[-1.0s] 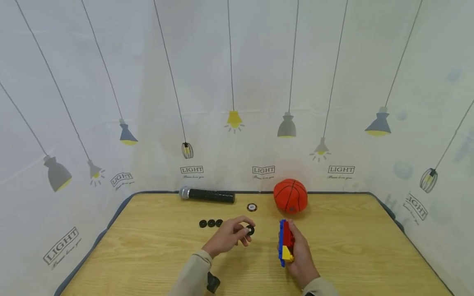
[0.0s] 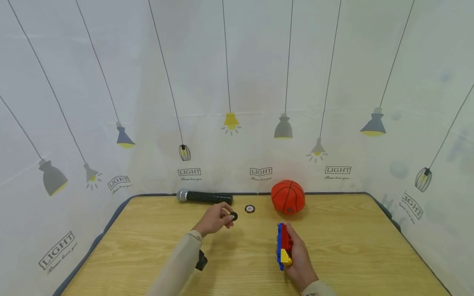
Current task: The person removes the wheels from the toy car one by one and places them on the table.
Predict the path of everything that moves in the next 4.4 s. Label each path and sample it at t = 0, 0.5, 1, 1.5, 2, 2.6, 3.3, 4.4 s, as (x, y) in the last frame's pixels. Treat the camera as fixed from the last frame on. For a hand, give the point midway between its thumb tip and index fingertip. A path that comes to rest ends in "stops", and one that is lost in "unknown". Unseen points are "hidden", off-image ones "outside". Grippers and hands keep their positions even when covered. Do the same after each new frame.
small black toy wheel: (234, 216) (233, 216) (230, 215) (228, 219) (227, 222) stops
red, blue and yellow toy car: (284, 246) (285, 246) (285, 248) (285, 248) (286, 248) (286, 249) (286, 249) (277, 255)
left hand: (234, 212) (235, 211) (230, 211) (229, 213) (229, 215) (229, 217) (227, 216) (267, 236)
right hand: (283, 219) (284, 220) (285, 222) (285, 221) (286, 222) (285, 222) (286, 223) (260, 237)

